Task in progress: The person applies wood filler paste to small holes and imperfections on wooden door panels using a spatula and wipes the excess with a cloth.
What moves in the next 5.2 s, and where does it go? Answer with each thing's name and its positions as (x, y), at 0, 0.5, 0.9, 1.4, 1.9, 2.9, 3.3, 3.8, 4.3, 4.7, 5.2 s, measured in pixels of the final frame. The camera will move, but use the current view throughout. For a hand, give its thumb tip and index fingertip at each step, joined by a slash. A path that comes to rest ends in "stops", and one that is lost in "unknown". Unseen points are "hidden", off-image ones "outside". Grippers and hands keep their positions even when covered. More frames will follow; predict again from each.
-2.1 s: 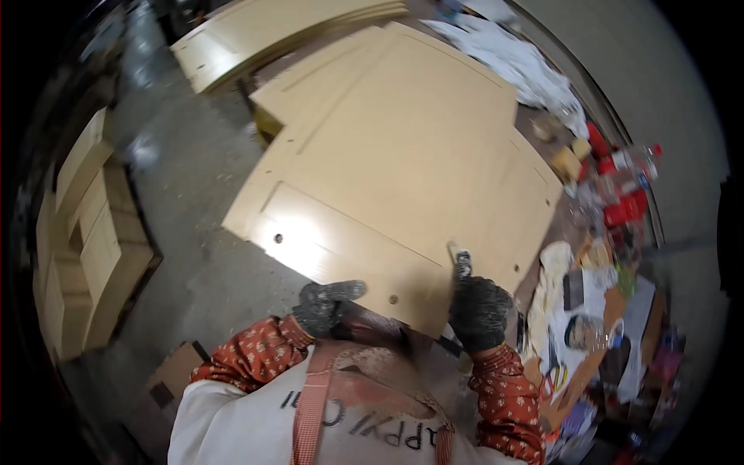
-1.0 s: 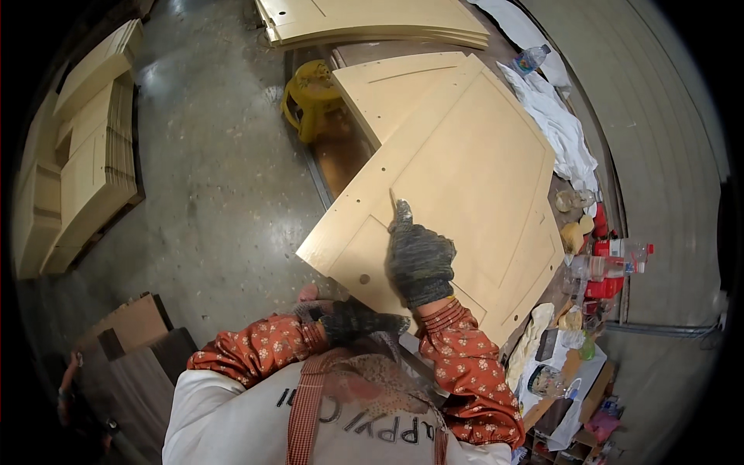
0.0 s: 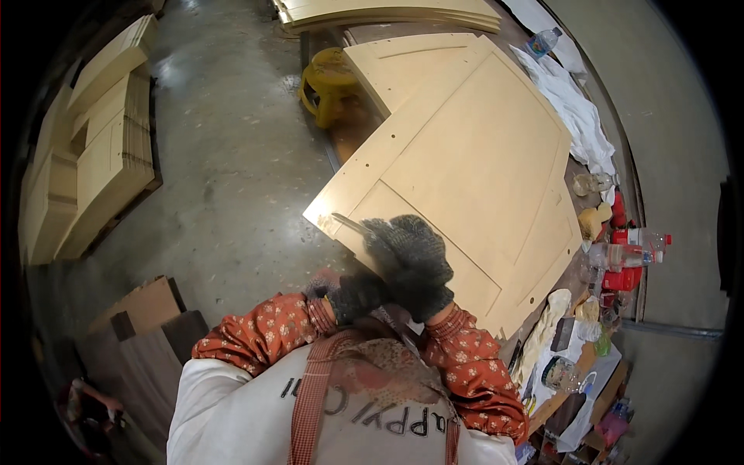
narrow metal spatula coated with filler: (348, 222) (355, 214) (349, 220) (340, 217) (328, 263) (318, 231) (318, 230) (321, 229) (310, 220) (394, 261) (468, 332)
left hand: (405, 280)/(418, 264) (404, 280)/(410, 269) (393, 292)/(397, 287) (386, 293)/(389, 290) (331, 289)/(318, 266) (292, 267)/(306, 232) (293, 262)/(306, 227) (298, 259)/(310, 225) (288, 256)/(304, 222) (336, 269)/(354, 262) (474, 315)/(498, 319)
right hand: (375, 241)/(373, 227) (378, 251)/(371, 229) (380, 251)/(365, 221) (378, 242)/(357, 216) (359, 267)/(362, 252) (412, 273)/(412, 246) (415, 272)/(416, 248) (416, 272)/(417, 248) (418, 271)/(418, 250) (392, 294)/(410, 248) (476, 359)/(481, 344)

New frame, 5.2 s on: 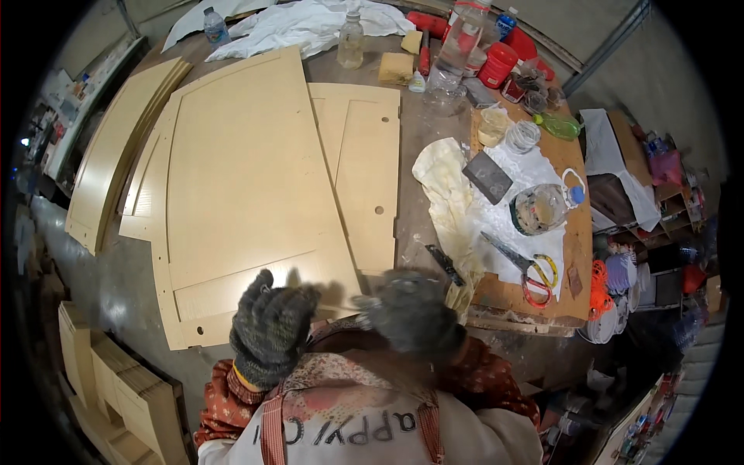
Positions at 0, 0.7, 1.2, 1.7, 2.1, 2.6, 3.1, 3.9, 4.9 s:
narrow metal spatula coated with filler: (337, 308) (475, 245) (463, 201) (381, 251) (403, 252) (389, 263) (379, 265) (366, 265) (389, 271)
cream wiping cloth: (448, 203) (448, 203) (448, 203) (448, 203) (448, 203) (444, 196) (450, 200) (433, 137) (418, 162)
dark flat scraper blade: (444, 264) (444, 264) (444, 264) (444, 264) (444, 264) (444, 264) (444, 264) (444, 264) (420, 270)
left hand: (297, 305)/(313, 290) (314, 282)/(329, 254) (297, 309)/(301, 286) (371, 314)/(390, 278) (395, 302)/(401, 274) (388, 296)/(396, 283) (367, 304)/(376, 290) (372, 303)/(382, 287) (373, 307)/(379, 293)
right hand: (375, 320)/(369, 302) (480, 256)/(483, 235) (490, 201)/(492, 194) (464, 296)/(442, 277) (417, 320)/(417, 292) (435, 274)/(441, 249) (465, 233)/(480, 213) (468, 133)/(483, 116) (415, 305)/(421, 264)

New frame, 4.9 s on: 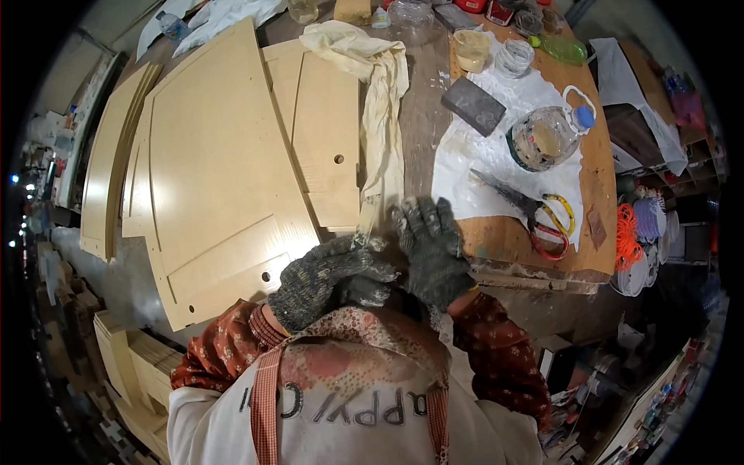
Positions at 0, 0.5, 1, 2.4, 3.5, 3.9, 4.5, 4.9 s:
narrow metal spatula coated with filler: (365, 226) (362, 226) (385, 208) (459, 203) (459, 205) (452, 209) (453, 199) (455, 199)
dark flat scraper blade: (398, 221) (418, 265) (462, 260) hidden hidden hidden hidden hidden
left hand: (348, 268)/(357, 251) (357, 260)/(367, 245) (379, 245)/(387, 230) (455, 227)/(458, 229) (450, 234)/(454, 233) (429, 247)/(433, 237) (442, 222)/(435, 199) (452, 223)/(450, 215)
right hand: (401, 261)/(402, 213) (427, 279)/(433, 243) (443, 279)/(450, 217) (471, 227)/(473, 214) (468, 230)/(471, 214) (469, 231)/(474, 211) (468, 235)/(470, 211) (462, 236)/(467, 214)

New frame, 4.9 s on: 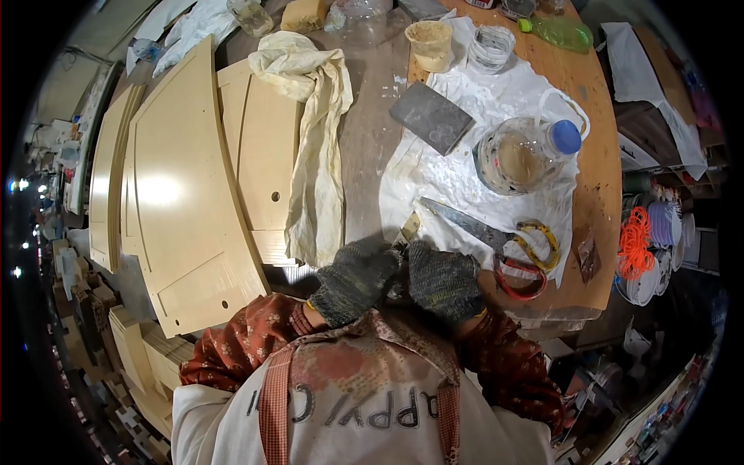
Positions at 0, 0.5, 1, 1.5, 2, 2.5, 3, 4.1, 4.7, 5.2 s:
narrow metal spatula coated with filler: (407, 230) (405, 235) (404, 231) (403, 236) (398, 233) (375, 187) (490, 212) (450, 179) (259, 262) (265, 339)
dark flat scraper blade: hidden hidden hidden hidden (429, 224) (429, 258) (431, 265) stops
small plastic cup of wood filler: (429, 44) (429, 44) (429, 44) (429, 44) (429, 44) (429, 44) (429, 44) (364, 204) (250, 308) (257, 348)
left hand: (399, 259)/(403, 246) (396, 255)/(401, 253) (395, 262)/(402, 237) (391, 256)/(395, 253) (374, 261)/(378, 256) (362, 244)/(369, 229) (381, 178)/(411, 175) (378, 245)/(327, 118) (259, 340)/(218, 291) (255, 381)/(247, 335)
right hand: (420, 265)/(427, 241) (417, 266)/(425, 242) (412, 263)/(417, 234) (411, 266)/(423, 243) (428, 261)/(438, 254) (442, 270)/(464, 245) (441, 261)/(448, 231) (416, 246)/(438, 205) (286, 311)/(269, 292) (282, 362)/(273, 338)

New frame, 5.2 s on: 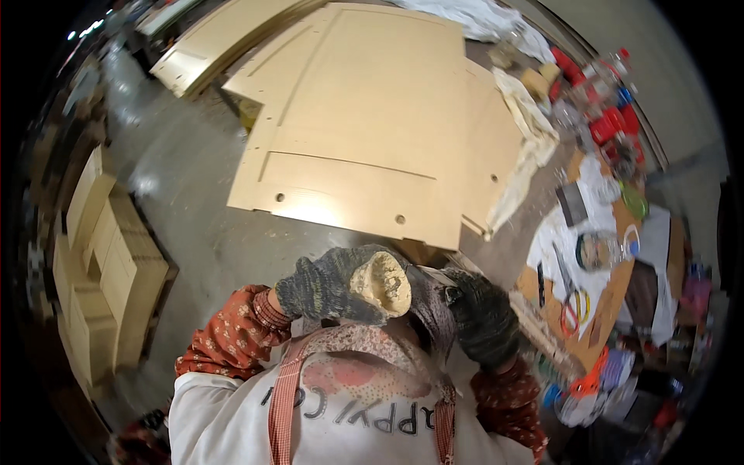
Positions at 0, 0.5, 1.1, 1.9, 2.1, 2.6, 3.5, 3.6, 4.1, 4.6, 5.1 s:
narrow metal spatula coated with filler: (435, 276) (513, 297) (523, 302) (548, 257) (549, 254) (571, 245) (573, 251) (572, 252) (556, 251) (544, 256) (540, 253)
small plastic cup of wood filler: (381, 286) (468, 320) (510, 305) (548, 247) (546, 245) (552, 232) (544, 244) (540, 244) (538, 254) (541, 248) (546, 245)
left hand: (381, 319)/(396, 265) (460, 332)/(480, 309) (510, 320)/(520, 291) (554, 260)/(566, 238) (548, 251)/(565, 233) (548, 242)/(573, 212) (550, 265)/(556, 241) (542, 262)/(555, 237) (539, 274)/(551, 251) (541, 262)/(557, 245) (552, 260)/(560, 242)
right hand: (444, 306)/(447, 278) (537, 307)/(539, 297) (541, 307)/(531, 284) (558, 270)/(554, 266) (558, 269)/(550, 264) (566, 265)/(565, 254) (571, 271)/(576, 256) (575, 270)/(578, 257) (564, 270)/(563, 267) (551, 273)/(547, 261) (549, 274)/(543, 263)

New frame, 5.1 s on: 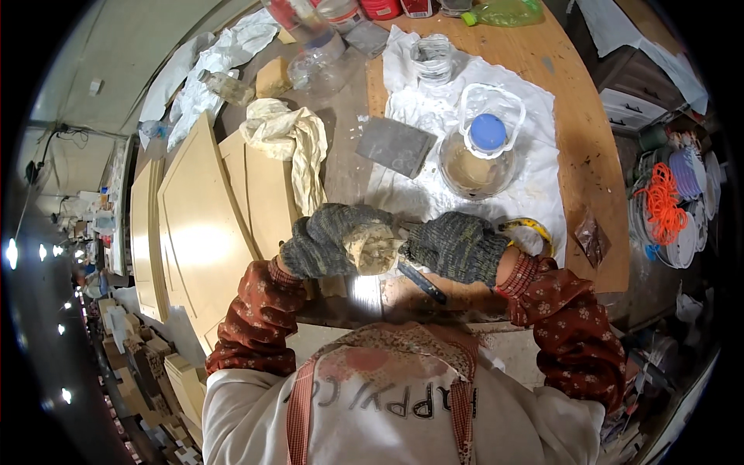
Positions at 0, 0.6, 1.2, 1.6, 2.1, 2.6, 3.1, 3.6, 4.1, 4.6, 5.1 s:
narrow metal spatula coated with filler: (393, 244) (390, 239) (394, 225) (399, 204) (397, 208) (397, 225) (391, 239) (390, 225) (389, 231) (392, 216) (399, 204)
small plastic cup of wood filler: (372, 248) (368, 244) (369, 220) (376, 234) (374, 236) (372, 231) (367, 236) (362, 227) (368, 211) (364, 233) (375, 251)
left hand: (379, 269)/(391, 223) (374, 256)/(385, 215) (362, 229)/(365, 184) (381, 248)/(374, 199) (388, 255)/(388, 207) (374, 248)/(379, 201) (379, 254)/(381, 214) (365, 235)/(369, 195) (361, 210)/(351, 173) (378, 247)/(363, 194) (388, 303)/(389, 220)
right hand: (425, 255)/(414, 243) (427, 255)/(425, 248) (420, 248)/(405, 234) (406, 253)/(390, 225) (399, 245)/(388, 227) (430, 241)/(424, 223) (417, 246)/(417, 244) (426, 251)/(418, 235) (405, 267)/(394, 250) (395, 258)/(383, 238) (410, 247)/(404, 236)

